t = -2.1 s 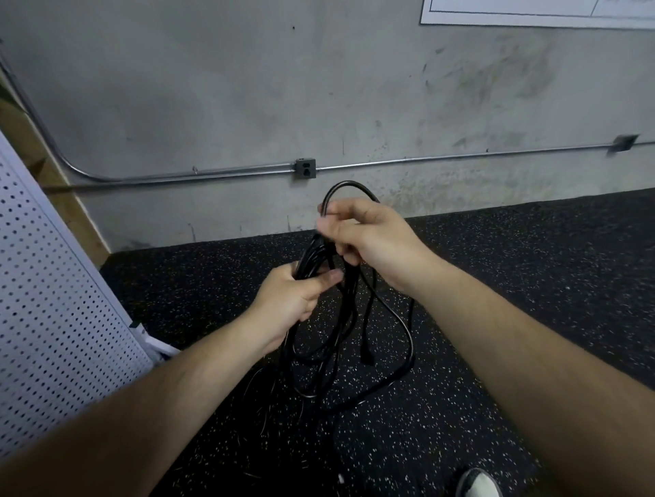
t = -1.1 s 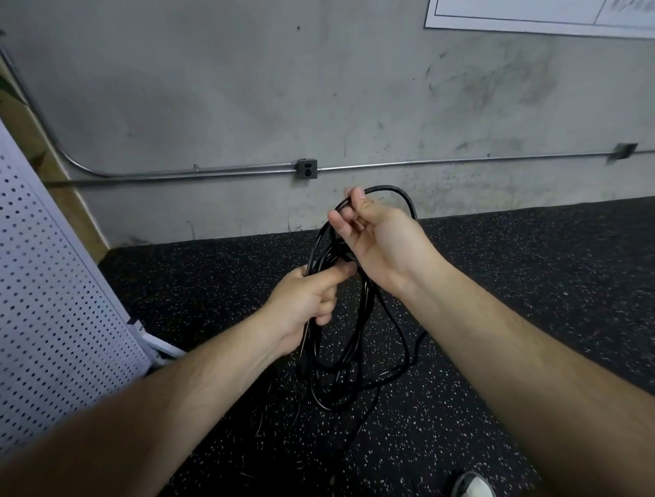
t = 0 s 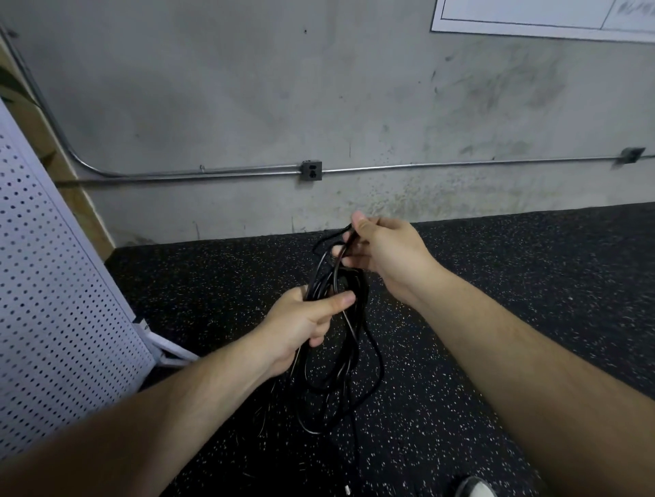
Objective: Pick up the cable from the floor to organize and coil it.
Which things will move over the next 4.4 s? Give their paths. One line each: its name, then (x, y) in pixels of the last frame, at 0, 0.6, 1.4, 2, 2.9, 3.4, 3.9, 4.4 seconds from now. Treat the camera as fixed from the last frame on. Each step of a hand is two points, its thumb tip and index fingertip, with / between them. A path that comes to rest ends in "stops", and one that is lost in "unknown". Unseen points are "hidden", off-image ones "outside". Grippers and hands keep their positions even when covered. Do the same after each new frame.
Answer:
black power cable: (333, 328) (312, 307) (319, 304) (321, 314) (343, 325) (344, 320) (326, 286) (337, 319)
left hand: (354, 299)/(325, 303) (330, 267)/(325, 274) (334, 270)/(328, 261) (335, 279)/(333, 277) (351, 282)/(347, 293) (360, 290)/(344, 286) (329, 242)/(335, 247) (362, 290)/(352, 299)
right hand: (353, 214)/(347, 232) (327, 257)/(329, 270) (328, 263)/(333, 271) (313, 267)/(314, 263) (333, 219)/(335, 220) (369, 186)/(353, 190) (330, 285)/(337, 271) (344, 214)/(334, 221)

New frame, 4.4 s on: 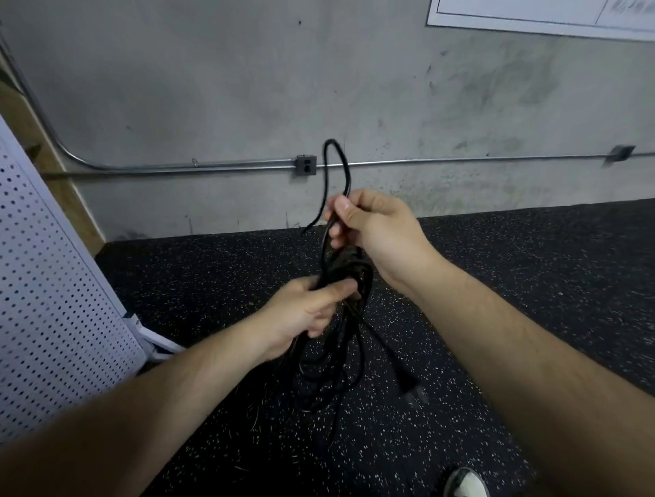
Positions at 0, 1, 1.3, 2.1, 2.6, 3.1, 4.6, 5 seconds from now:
black power cable: (330, 313) (315, 284) (301, 276) (257, 236) (257, 226) (235, 205) (297, 269) (241, 216)
left hand: (355, 284)/(345, 293) (331, 236)/(326, 255) (314, 222)/(311, 246) (238, 180)/(239, 212) (208, 165)/(227, 205) (178, 148)/(199, 189) (302, 223)/(265, 243) (208, 160)/(196, 195)
right hand: (338, 207)/(327, 214) (364, 225)/(363, 229) (400, 179)/(391, 192) (342, 263)/(343, 277) (327, 253)/(322, 268) (318, 345)/(320, 350) (344, 194)/(340, 201) (331, 282)/(331, 298)

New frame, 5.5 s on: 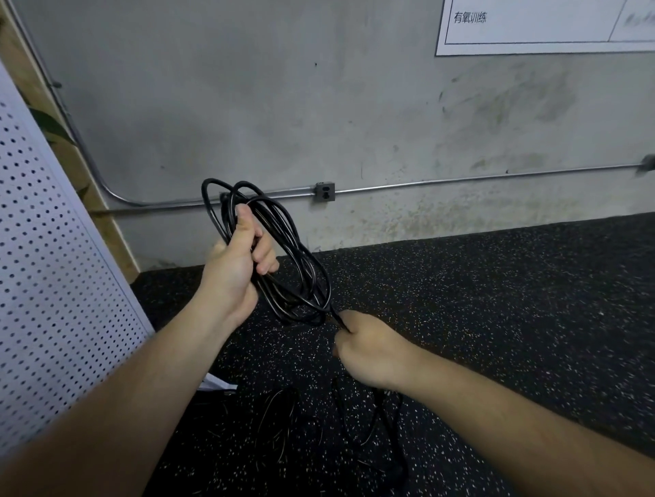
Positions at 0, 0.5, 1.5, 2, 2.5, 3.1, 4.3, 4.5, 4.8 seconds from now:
black power cable: (276, 254) (234, 236) (337, 326) (294, 267) (268, 254) (261, 247) (329, 316) (328, 313) (335, 296)
left hand: (242, 204)/(258, 234) (206, 193)/(217, 228) (341, 256)/(338, 298) (278, 219)/(255, 248) (237, 206)/(226, 237) (253, 208)/(249, 240) (349, 290)/(298, 299) (344, 269)/(312, 290) (334, 269)/(331, 286)
right hand: (340, 329)/(335, 344) (365, 349)/(374, 358) (338, 266)/(378, 253) (404, 258)/(402, 290) (361, 362)/(365, 381) (364, 350)/(362, 359) (341, 295)/(326, 281) (342, 266)/(348, 271) (357, 249)/(364, 253)

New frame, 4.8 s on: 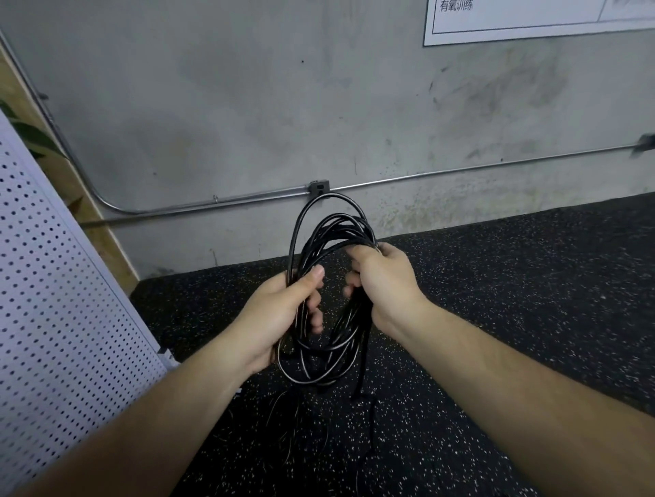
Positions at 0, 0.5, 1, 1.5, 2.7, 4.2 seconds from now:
black power cable: (327, 295) (307, 260) (258, 238) (255, 256) (278, 298) (298, 283)
left hand: (324, 268)/(323, 285) (285, 227)/(282, 262) (232, 220)/(234, 244) (248, 229)/(239, 254) (287, 265)/(278, 281) (293, 254)/(289, 270)
right hand: (347, 247)/(355, 250) (324, 277)/(322, 281) (342, 393)/(344, 394) (312, 351)/(323, 343) (335, 352)/(330, 362) (399, 307)/(383, 314)

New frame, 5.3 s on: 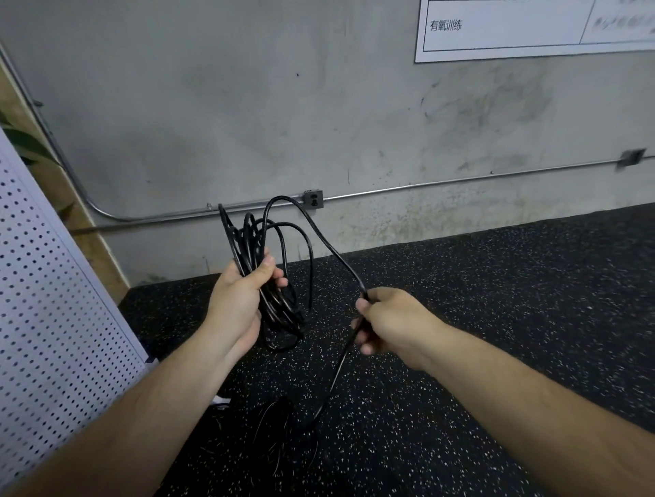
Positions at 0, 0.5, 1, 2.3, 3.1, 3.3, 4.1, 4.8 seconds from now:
black power cable: (268, 275) (314, 287) (318, 285) (317, 310) (277, 280) (253, 268) (265, 273) (284, 299)
left hand: (273, 257)/(273, 253) (327, 297)/(325, 285) (320, 306)/(327, 271) (321, 285)/(289, 302) (263, 232)/(250, 266) (229, 220)/(224, 253) (247, 231)/(238, 265) (282, 257)/(268, 281)
right hand: (360, 304)/(357, 300) (338, 318)/(319, 306) (308, 289)/(304, 294) (322, 261)/(338, 267) (319, 317)/(328, 321) (348, 336)/(350, 348) (355, 313)/(329, 312) (350, 252)/(342, 280)

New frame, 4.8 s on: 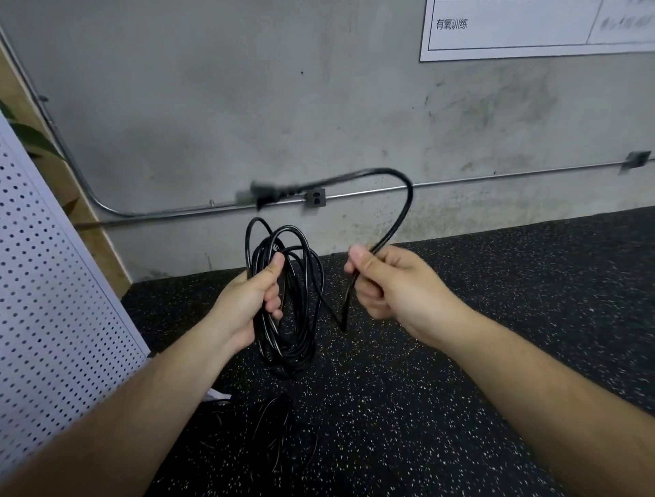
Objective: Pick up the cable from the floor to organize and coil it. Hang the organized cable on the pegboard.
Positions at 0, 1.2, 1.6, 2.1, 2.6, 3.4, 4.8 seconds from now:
black power cable: (287, 295) (317, 313) (294, 287) (309, 264) (289, 270) (143, 337) hidden
left hand: (285, 254)/(271, 277) (322, 280)/(289, 300) (290, 250)/(268, 278) (317, 295)/(326, 296) (286, 283)/(278, 308) (121, 277)/(113, 282) unknown
right hand: (353, 250)/(345, 277) (323, 303)/(322, 283) (300, 289)/(295, 284) (322, 246)/(325, 254) (299, 264)/(298, 283) (122, 260)/(140, 270) unknown

